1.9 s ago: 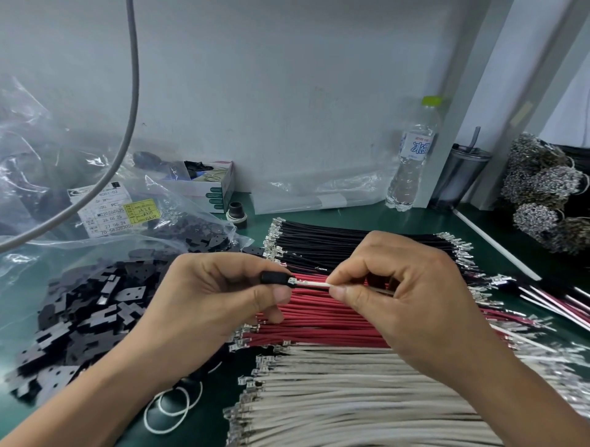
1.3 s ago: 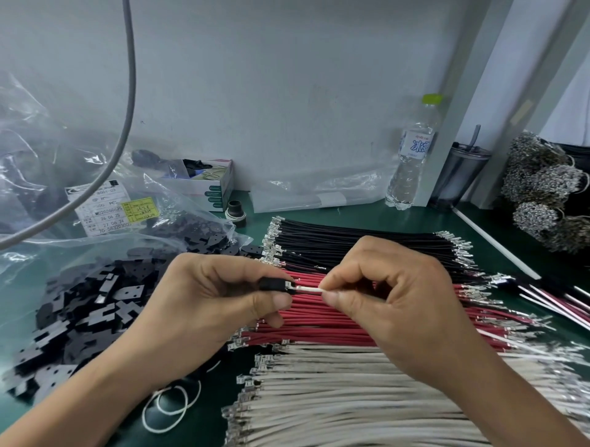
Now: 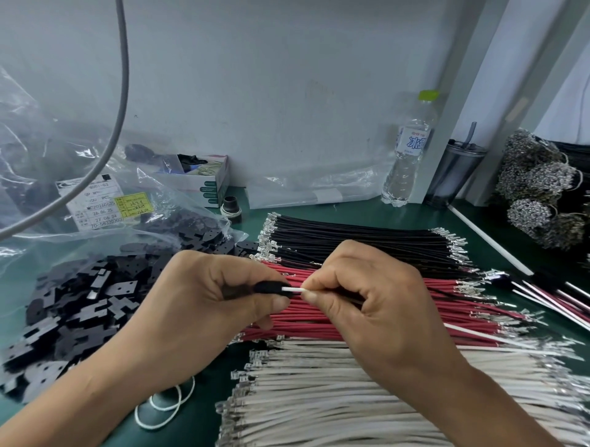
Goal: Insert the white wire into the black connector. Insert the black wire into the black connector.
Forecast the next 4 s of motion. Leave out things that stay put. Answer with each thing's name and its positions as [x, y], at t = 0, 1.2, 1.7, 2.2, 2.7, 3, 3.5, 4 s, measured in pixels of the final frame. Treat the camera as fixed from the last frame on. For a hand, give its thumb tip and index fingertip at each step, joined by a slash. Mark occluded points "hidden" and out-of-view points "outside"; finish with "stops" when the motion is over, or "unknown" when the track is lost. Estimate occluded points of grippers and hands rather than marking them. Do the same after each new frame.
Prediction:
black connector: [269, 288] hidden [549, 279] stops
white wire: [295, 290] hidden outside stops

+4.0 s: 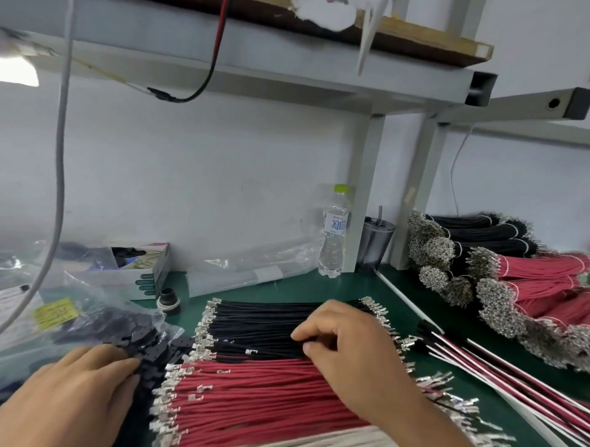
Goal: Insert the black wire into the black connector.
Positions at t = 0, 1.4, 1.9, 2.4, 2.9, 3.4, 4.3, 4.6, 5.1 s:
black connector: hidden hidden [156, 362] [174, 394] [178, 403] [179, 402] [181, 410] [184, 414] [188, 410]
black wire: [369, 371] [373, 359] [374, 370] [368, 375] [366, 374] [370, 375] [364, 372] stops
left hand: [131, 389]/[134, 361] [145, 341]/[153, 336] [179, 379]/[163, 357] [187, 416]/[210, 372] [194, 417]/[198, 398] [195, 415]/[198, 396] [200, 423]/[205, 402] [201, 429]/[206, 411] [202, 423]/[209, 405]
right hand: [304, 342]/[288, 335] [272, 338]/[266, 329] [277, 346]/[273, 345] [262, 371]/[257, 363] [238, 387]/[232, 389] [244, 379]/[240, 380] [232, 393]/[226, 389] [220, 399]/[217, 395] [222, 389]/[225, 391]

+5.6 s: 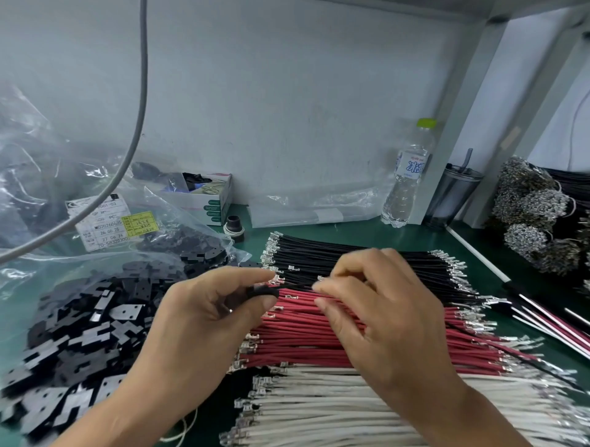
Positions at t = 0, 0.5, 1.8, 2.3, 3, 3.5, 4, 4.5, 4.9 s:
black connector: [258, 293] [254, 291] [277, 292] [276, 301] [262, 316] [272, 327] [271, 331] [268, 317] [270, 312]
black wire: [447, 323] [429, 314] [456, 323] [456, 325] [450, 323] [381, 314] [384, 287] [390, 294] [385, 314]
red wire: hidden [406, 316] [303, 291] [301, 303] [292, 318] [381, 307] [398, 278] [380, 300] [395, 310]
black wire: hidden hidden hidden hidden [419, 293] [378, 290] [378, 210] hidden hidden
left hand: [273, 304]/[277, 270] [266, 301]/[268, 278] [269, 294]/[271, 281] [271, 296]/[274, 290] [280, 340]/[293, 318] [287, 349]/[300, 325] [290, 345]/[299, 322] [279, 328]/[294, 300] [277, 326]/[285, 296]
right hand: [320, 294]/[321, 290] [306, 320]/[302, 311] [334, 293]/[321, 282] [333, 292]/[315, 291] [301, 309]/[308, 315] [373, 285]/[379, 292] [384, 212]/[380, 217] [343, 233]/[338, 223] [291, 402]/[282, 363]

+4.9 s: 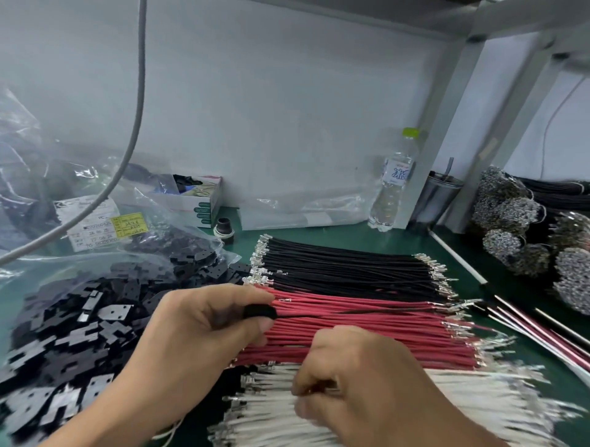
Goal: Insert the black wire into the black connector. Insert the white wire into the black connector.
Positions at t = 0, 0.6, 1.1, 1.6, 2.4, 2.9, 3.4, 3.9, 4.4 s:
black connector: [259, 312] [261, 309] [262, 321] [269, 331] [254, 290] outside [485, 286] hidden hidden
red wire: [378, 309] hidden hidden hidden hidden outside hidden hidden hidden
white wire: hidden [307, 315] [304, 325] [299, 334] [329, 306] outside [545, 320] hidden hidden
left hand: [266, 325]/[274, 296] [268, 329]/[275, 299] [271, 345]/[283, 313] [287, 349]/[288, 322] [245, 286]/[257, 263] [217, 283]/[230, 256] [213, 305]/[212, 274] [207, 287]/[218, 261] [219, 280]/[221, 255]
right hand: [278, 397]/[271, 360] [326, 321]/[319, 323] [325, 319]/[320, 326] [314, 333]/[309, 337] [339, 307]/[330, 303] [576, 148]/[564, 136] [566, 343]/[553, 335] [312, 257]/[305, 248] [319, 238]/[308, 235]

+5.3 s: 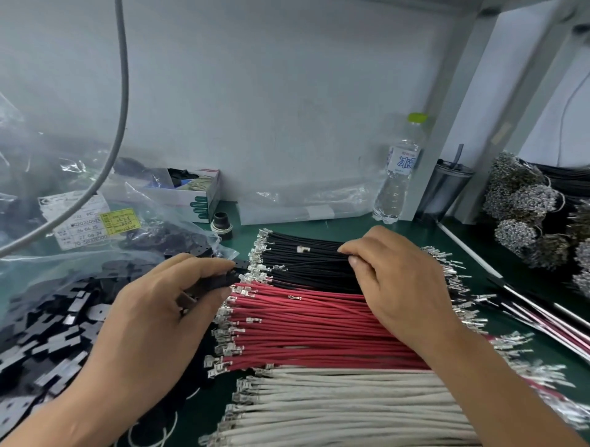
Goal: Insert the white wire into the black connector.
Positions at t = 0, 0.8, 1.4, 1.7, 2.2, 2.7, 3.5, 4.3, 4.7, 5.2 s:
black connector: [218, 280] [249, 308] [250, 311] [255, 315] [252, 289] [235, 287] [236, 281] [262, 301] [265, 307] [258, 323]
black wire: [336, 252] [300, 301] [285, 308] [285, 310] [322, 275] [358, 263] [341, 258] hidden hidden hidden
red wire: [383, 320] hidden hidden hidden hidden [325, 306] [330, 285] [297, 303] [285, 301] [287, 324]
left hand: [229, 302]/[241, 273] [264, 327]/[272, 309] [262, 329]/[270, 308] [269, 332]/[280, 314] [262, 304]/[263, 271] [246, 296]/[247, 271] [239, 292]/[246, 270] [253, 303]/[264, 291] [276, 315]/[270, 289] [278, 345]/[285, 312]
right hand: [351, 257]/[341, 253] [320, 293]/[306, 294] [299, 297]/[288, 299] [296, 298]/[294, 301] [331, 269]/[334, 270] [326, 295]/[328, 302] [340, 284]/[325, 284] [309, 293]/[307, 298] [298, 299]/[297, 306] [294, 313]/[301, 319]

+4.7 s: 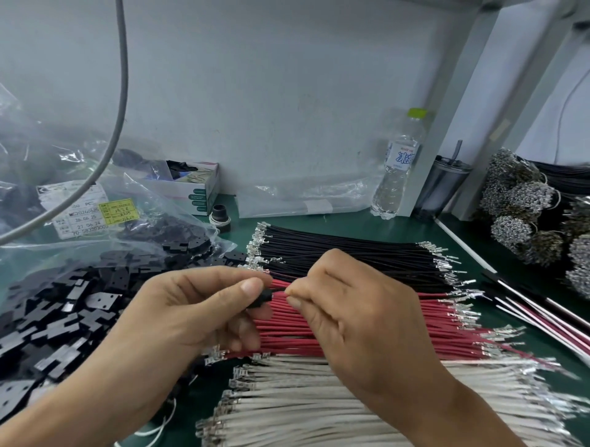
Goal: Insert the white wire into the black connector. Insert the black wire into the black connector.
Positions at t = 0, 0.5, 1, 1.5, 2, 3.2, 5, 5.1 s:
black connector: [262, 295] [255, 311] [259, 307] [240, 305] [238, 295] [244, 307] [461, 271] hidden
red wire: [281, 290] [284, 312] [287, 312] [360, 304] hidden hidden hidden hidden
white wire: hidden hidden hidden hidden [294, 304] [278, 302] [518, 294] hidden
left hand: [272, 302]/[267, 279] [274, 332]/[281, 300] [287, 321]/[283, 307] [265, 324]/[269, 306] [254, 313]/[260, 287] [265, 326]/[266, 315] [211, 325]/[205, 306] [207, 332]/[202, 309]
right hand: [294, 288]/[293, 296] [291, 302]/[297, 309] [294, 302]/[303, 310] [259, 400]/[252, 358] [308, 308]/[289, 304] [298, 290]/[295, 292] [520, 329]/[519, 324] [455, 272]/[454, 265]

